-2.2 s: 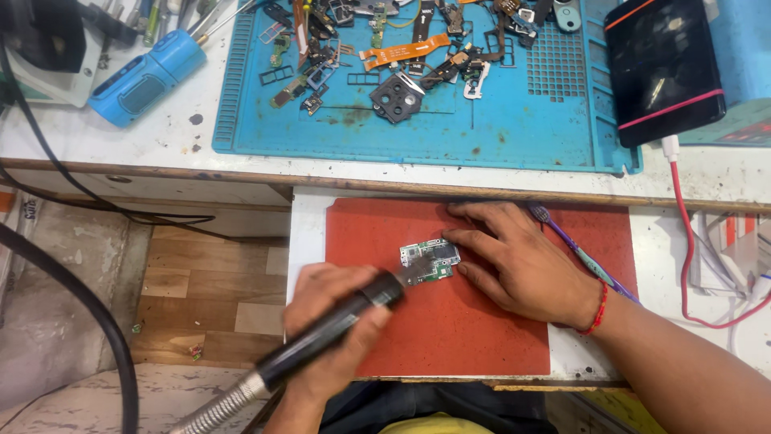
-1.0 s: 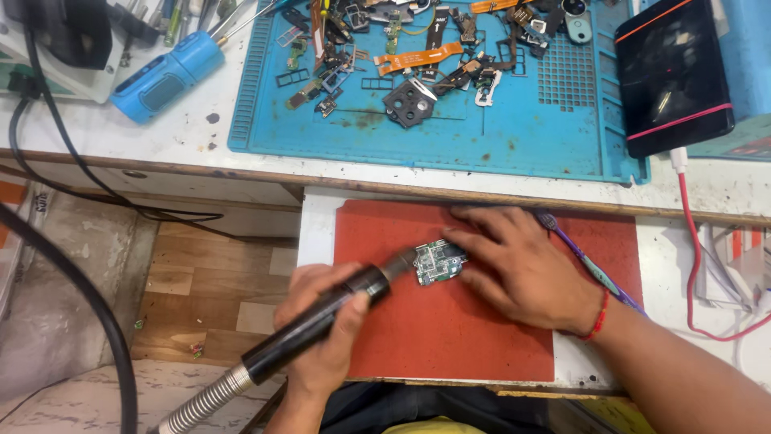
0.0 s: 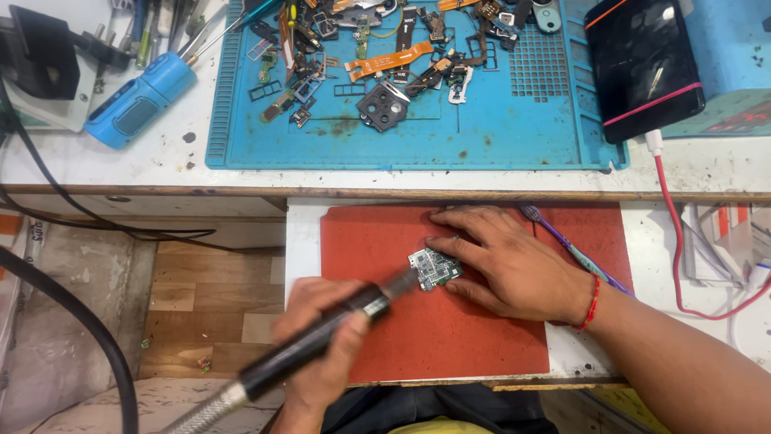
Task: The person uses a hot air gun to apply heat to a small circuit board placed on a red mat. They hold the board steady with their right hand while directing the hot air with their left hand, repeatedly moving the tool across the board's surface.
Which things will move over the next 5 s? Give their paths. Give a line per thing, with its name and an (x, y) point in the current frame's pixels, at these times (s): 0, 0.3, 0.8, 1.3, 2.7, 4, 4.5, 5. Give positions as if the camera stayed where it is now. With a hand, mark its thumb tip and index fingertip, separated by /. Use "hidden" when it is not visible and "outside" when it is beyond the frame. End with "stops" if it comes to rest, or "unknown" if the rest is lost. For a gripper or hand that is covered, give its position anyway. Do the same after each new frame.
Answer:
black hot air gun: (313, 342) (323, 354) (318, 349) (313, 352) (299, 355) (301, 338) (306, 345) (313, 352)
left hand: (366, 317)/(356, 291) (377, 335)/(367, 301) (370, 316)/(353, 290) (362, 319)/(344, 294) (344, 320)/(339, 298) (344, 306)/(340, 286) (354, 316)/(346, 295) (370, 325)/(358, 297)
right hand: (452, 290)/(431, 239) (453, 289)/(430, 239) (450, 282)/(434, 231) (462, 273)/(443, 223) (452, 319)/(458, 281) (451, 310)/(426, 239) stops

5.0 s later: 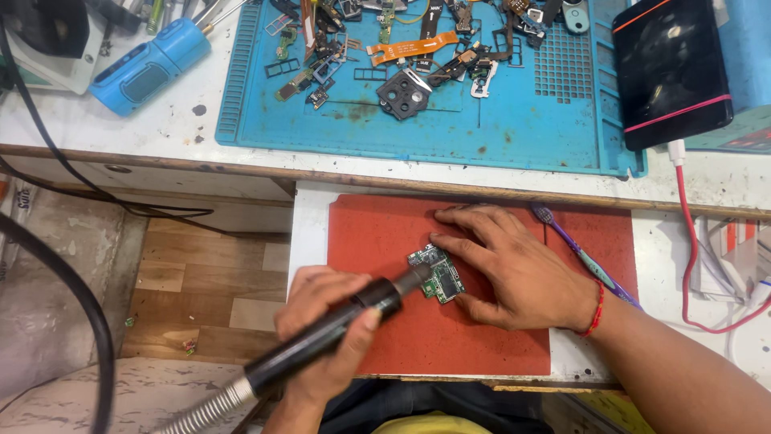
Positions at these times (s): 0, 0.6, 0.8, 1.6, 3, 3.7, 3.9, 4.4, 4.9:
black hot air gun: (320, 338) (311, 332) (316, 332) (308, 320) (326, 320) (320, 321) (335, 331) (336, 330) (316, 325)
small green circuit board: (437, 272) (446, 260) (444, 257) (433, 263) (432, 261) (445, 254) (442, 254) (444, 259) (446, 260)
left hand: (379, 315)/(367, 286) (362, 302)/(352, 281) (368, 307)/(355, 281) (360, 288)/(349, 266) (382, 297)/(371, 272) (371, 299)/(359, 271) (393, 314)/(383, 281) (394, 313)/(380, 283) (365, 297)/(358, 274)
right hand: (460, 305)/(434, 233) (481, 273)/(438, 238) (477, 264)/(449, 230) (462, 272)/(448, 234) (463, 273)/(447, 230) (473, 261)/(459, 225) (472, 263)/(453, 227) (476, 263)/(454, 232) (469, 283)/(449, 226)

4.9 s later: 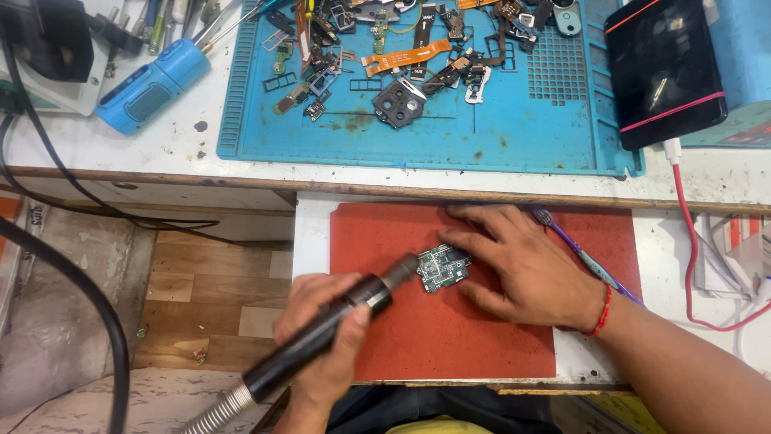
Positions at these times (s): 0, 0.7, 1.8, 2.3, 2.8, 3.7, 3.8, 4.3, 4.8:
black hot air gun: (316, 338) (319, 337) (326, 347) (319, 341) (323, 337) (320, 331) (327, 335) (326, 335) (333, 342)
small green circuit board: (443, 266) (449, 262) (445, 260) (444, 259) (434, 261) (430, 273) (427, 273) (427, 272) (427, 265)
left hand: (363, 307)/(356, 285) (368, 308)/(356, 284) (382, 330)/(372, 296) (374, 315)/(364, 290) (379, 317)/(368, 289) (371, 299)/(359, 276) (384, 313)/(368, 285) (381, 314)/(367, 288) (391, 325)/(381, 293)
right hand: (467, 289)/(445, 233) (468, 286)/(449, 237) (458, 287)/(442, 235) (474, 277)/(450, 230) (463, 269)/(454, 230) (458, 278)/(447, 241) (460, 277)/(445, 241) (458, 277)/(443, 242) (456, 270)/(444, 235)

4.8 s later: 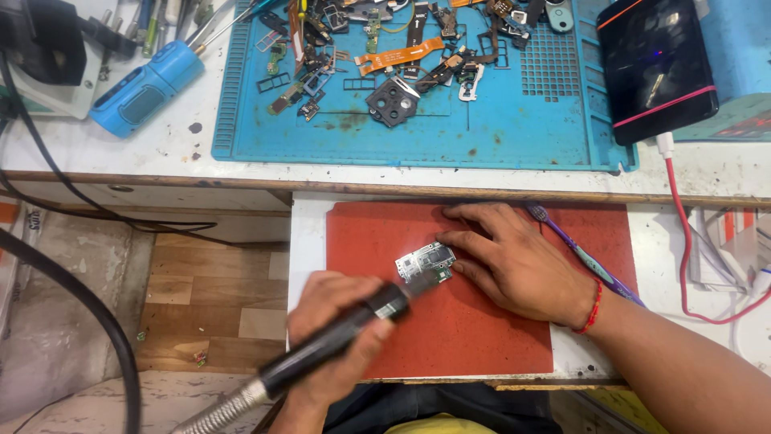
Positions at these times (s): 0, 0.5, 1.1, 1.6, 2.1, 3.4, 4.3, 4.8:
black hot air gun: (333, 340) (332, 342) (323, 338) (310, 326) (312, 331) (323, 348) (308, 335) (313, 337)
small green circuit board: (426, 264) (428, 263) (425, 257) (427, 257) (436, 264) (435, 264) (444, 261) (442, 263)
left hand: (390, 324)/(380, 292) (389, 322)/(379, 295) (377, 314)/(367, 287) (357, 295)/(349, 274) (364, 305)/(353, 281) (376, 326)/(367, 296) (355, 303)/(349, 283) (364, 307)/(352, 285)
right hand: (456, 269)/(443, 234) (456, 268)/(443, 233) (458, 265)/(444, 230) (452, 271)/(440, 232) (463, 260)/(442, 232) (450, 290)/(435, 239) (456, 286)/(444, 234) (466, 285)/(442, 234)

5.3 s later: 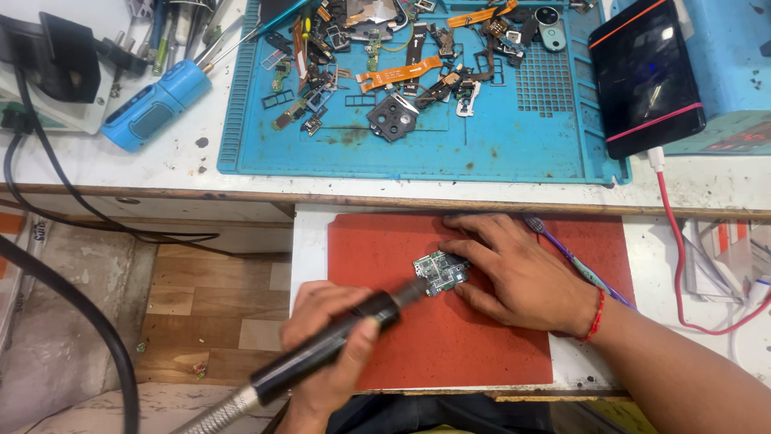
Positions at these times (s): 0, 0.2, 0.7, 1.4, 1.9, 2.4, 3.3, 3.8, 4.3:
left hand: (377, 325)/(369, 304) (365, 315)/(359, 295) (374, 322)/(364, 299) (359, 310)/(349, 291) (358, 310)/(352, 293) (359, 309)/(350, 290) (375, 326)/(362, 298) (364, 311)/(355, 289) (370, 307)/(359, 286)

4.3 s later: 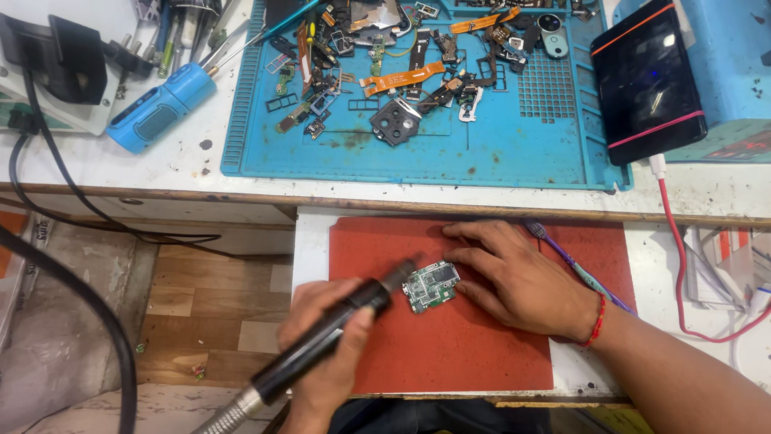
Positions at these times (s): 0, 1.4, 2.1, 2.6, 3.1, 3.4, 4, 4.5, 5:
black hot air gun: (320, 341) (325, 363) (330, 360) (323, 359) (307, 366) (308, 365) (318, 371) (303, 373) (318, 377)
small green circuit board: (431, 285) (437, 269) (438, 269) (436, 270) (438, 279) (437, 280) (437, 280) (436, 278) (444, 285)
left hand: (369, 310)/(357, 289) (374, 332)/(364, 306) (383, 338)/(370, 309) (370, 330)/(364, 308) (363, 343)/(353, 310) (360, 334)/(345, 306) (373, 353)/(356, 321) (358, 352)/(347, 319) (369, 350)/(354, 320)
right hand: (460, 289)/(446, 255) (456, 291)/(445, 246) (469, 288)/(448, 244) (467, 285)/(447, 243) (469, 296)/(443, 252) (462, 300)/(441, 253) (466, 294)/(442, 251) (468, 292)/(444, 249) (475, 294)/(448, 255)

